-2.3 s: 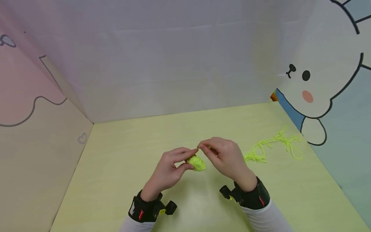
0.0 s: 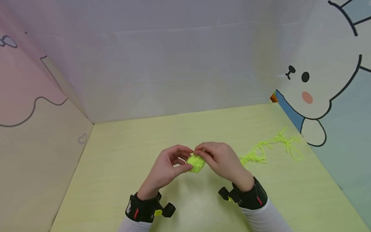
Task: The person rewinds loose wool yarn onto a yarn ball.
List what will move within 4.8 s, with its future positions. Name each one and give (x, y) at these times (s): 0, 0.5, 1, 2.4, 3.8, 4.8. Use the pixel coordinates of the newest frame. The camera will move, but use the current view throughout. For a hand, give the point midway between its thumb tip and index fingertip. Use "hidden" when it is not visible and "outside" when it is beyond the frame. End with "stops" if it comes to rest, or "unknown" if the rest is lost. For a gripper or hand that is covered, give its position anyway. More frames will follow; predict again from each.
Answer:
neon yellow yarn ball: (196, 163) (189, 153) (181, 143) (195, 161) (193, 172) (186, 155)
left hand: (191, 159) (184, 148) (176, 141) (190, 154) (190, 162) (182, 148)
right hand: (194, 154) (193, 157) (189, 172) (195, 153) (202, 147) (194, 163)

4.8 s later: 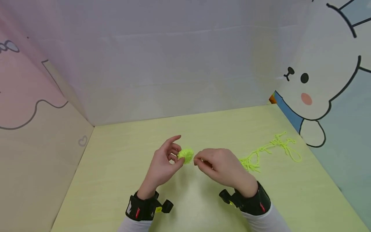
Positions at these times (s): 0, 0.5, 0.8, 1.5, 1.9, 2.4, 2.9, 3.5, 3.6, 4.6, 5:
neon yellow yarn ball: (186, 156) (190, 170) (183, 154) (190, 167) (190, 171) (187, 162) (184, 150) (192, 165) (191, 166) (189, 163) (187, 163)
left hand: (183, 149) (185, 158) (177, 146) (187, 156) (187, 164) (183, 159) (181, 149) (188, 162) (187, 163) (187, 160) (184, 158)
right hand: (195, 163) (193, 161) (188, 171) (194, 165) (193, 159) (192, 161) (191, 169) (195, 154) (194, 154) (192, 160) (192, 157)

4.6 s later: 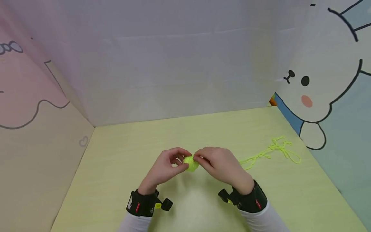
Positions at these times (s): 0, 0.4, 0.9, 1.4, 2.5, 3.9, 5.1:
neon yellow yarn ball: (191, 163) (188, 163) (182, 148) (196, 169) (180, 144) (179, 144) (196, 160)
left hand: (189, 160) (186, 158) (183, 147) (194, 161) (179, 145) (176, 145) (193, 161)
right hand: (193, 160) (194, 157) (192, 169) (195, 159) (195, 170) (191, 170) (199, 150)

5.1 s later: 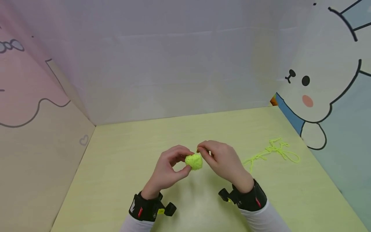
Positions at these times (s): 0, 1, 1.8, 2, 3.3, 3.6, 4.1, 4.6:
neon yellow yarn ball: (194, 161) (185, 146) (195, 159) (194, 161) (191, 159) (192, 162) (184, 152) (183, 148)
left hand: (192, 162) (184, 147) (193, 161) (191, 162) (189, 158) (190, 161) (182, 151) (181, 148)
right hand: (198, 151) (196, 158) (201, 149) (197, 151) (200, 152) (198, 153) (189, 173) (194, 172)

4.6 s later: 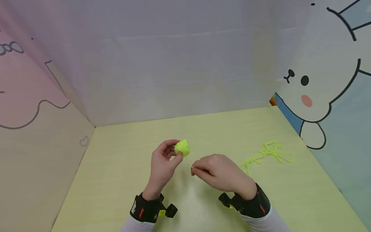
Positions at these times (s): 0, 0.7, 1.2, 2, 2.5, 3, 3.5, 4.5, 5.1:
neon yellow yarn ball: (182, 148) (192, 164) (191, 162) (182, 145) (194, 157) (196, 158) (189, 150) (193, 160) (190, 161)
left hand: (180, 148) (191, 163) (188, 161) (180, 145) (194, 157) (194, 159) (186, 150) (191, 160) (187, 159)
right hand: (193, 172) (199, 153) (195, 159) (191, 172) (197, 153) (198, 152) (192, 163) (204, 151) (197, 156)

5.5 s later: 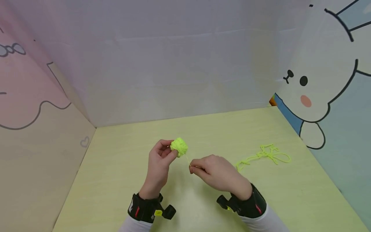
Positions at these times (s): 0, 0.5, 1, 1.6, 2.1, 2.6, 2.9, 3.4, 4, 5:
neon yellow yarn ball: (179, 147) (187, 154) (194, 166) (187, 155) (185, 150) (195, 161) (197, 166) (189, 154) (181, 149) (193, 169)
left hand: (176, 147) (185, 154) (191, 166) (183, 154) (182, 150) (193, 161) (195, 167) (184, 156) (179, 149) (192, 167)
right hand: (191, 172) (199, 160) (200, 157) (190, 170) (194, 176) (201, 157) (201, 156) (196, 165) (197, 172) (197, 159)

